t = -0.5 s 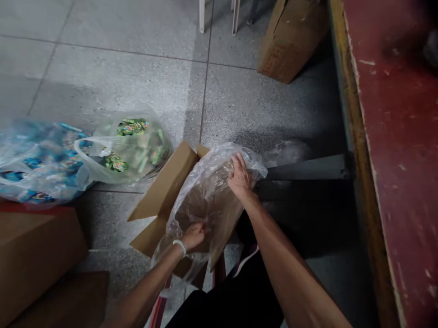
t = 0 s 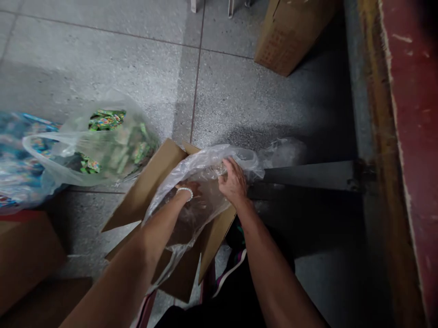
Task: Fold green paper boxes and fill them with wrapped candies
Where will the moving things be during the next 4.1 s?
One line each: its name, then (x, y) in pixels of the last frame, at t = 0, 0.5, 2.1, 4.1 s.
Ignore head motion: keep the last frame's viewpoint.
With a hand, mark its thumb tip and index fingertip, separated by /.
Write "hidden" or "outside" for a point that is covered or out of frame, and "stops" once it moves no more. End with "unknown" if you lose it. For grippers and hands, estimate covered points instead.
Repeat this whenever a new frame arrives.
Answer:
clear plastic bag: (198, 196) (199, 200) (190, 207) (190, 204)
left hand: (205, 188)/(203, 183) (200, 173)/(197, 168) (189, 189)/(192, 185) unknown

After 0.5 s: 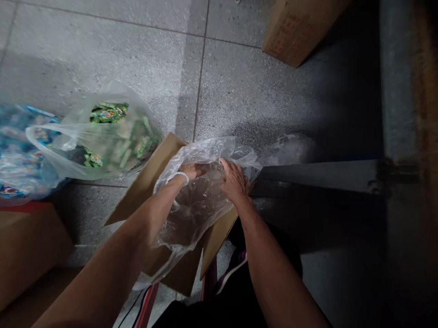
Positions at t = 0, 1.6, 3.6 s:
clear plastic bag: (202, 196) (193, 202) (193, 199)
left hand: (204, 169)/(201, 163) (192, 186)/(196, 182) unknown

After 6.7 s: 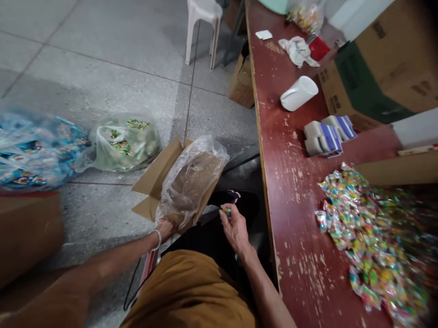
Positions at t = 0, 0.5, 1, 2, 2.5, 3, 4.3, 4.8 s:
clear plastic bag: hidden (203, 182) (224, 166) stops
bundle of flat purple paper boxes: (323, 138) (323, 138) (323, 138) (321, 175) (325, 179) stops
bundle of flat purple paper boxes: (339, 128) (339, 128) (339, 128) (339, 128) (346, 129) (393, 135) outside outside
small wrapped candy packet: (228, 212) (255, 267) (323, 269) hidden hidden (315, 252) hidden hidden
right hand: (223, 211)/(221, 210) (255, 269)/(248, 265) (338, 278)/(321, 263) unknown

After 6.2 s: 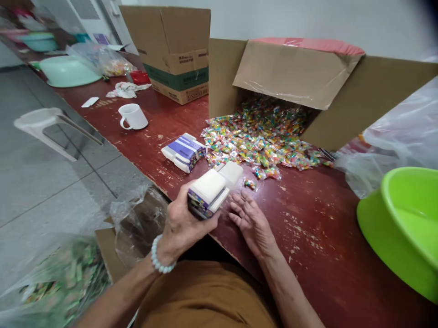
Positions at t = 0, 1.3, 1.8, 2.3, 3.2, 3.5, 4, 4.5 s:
bundle of flat purple paper boxes: (211, 190) hidden (211, 188) (216, 189) (230, 192) stops
red-handled scissors: outside outside outside (257, 267) (239, 224) (240, 217) (238, 211) (243, 210)
right hand: (243, 202)/(241, 192) outside unknown

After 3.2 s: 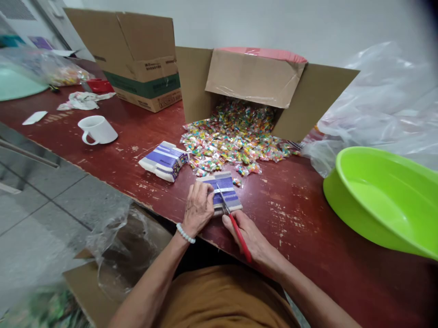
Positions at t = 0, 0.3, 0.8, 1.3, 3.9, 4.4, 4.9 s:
bundle of flat purple paper boxes: (164, 160) (164, 160) (164, 160) (164, 160) (155, 163) (151, 163) (156, 173)
red-handled scissors: (233, 223) (233, 216) (230, 210) (235, 208) hidden hidden (231, 229)
left hand: (211, 193)/(213, 194) (211, 196)/(210, 192) (213, 196)/(208, 190) (213, 194)/(209, 185) (146, 164)/(143, 154) (136, 165)/(143, 158) (141, 177)/(152, 163)
right hand: (224, 217)/(225, 222) (228, 217)/(237, 210) (226, 212)/(234, 207) (231, 209)/(237, 203) unknown

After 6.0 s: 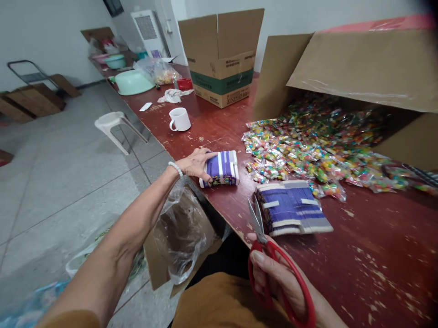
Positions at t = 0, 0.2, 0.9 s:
left hand: (211, 183)/(220, 155) (208, 174)/(219, 153) (204, 172)/(219, 153)

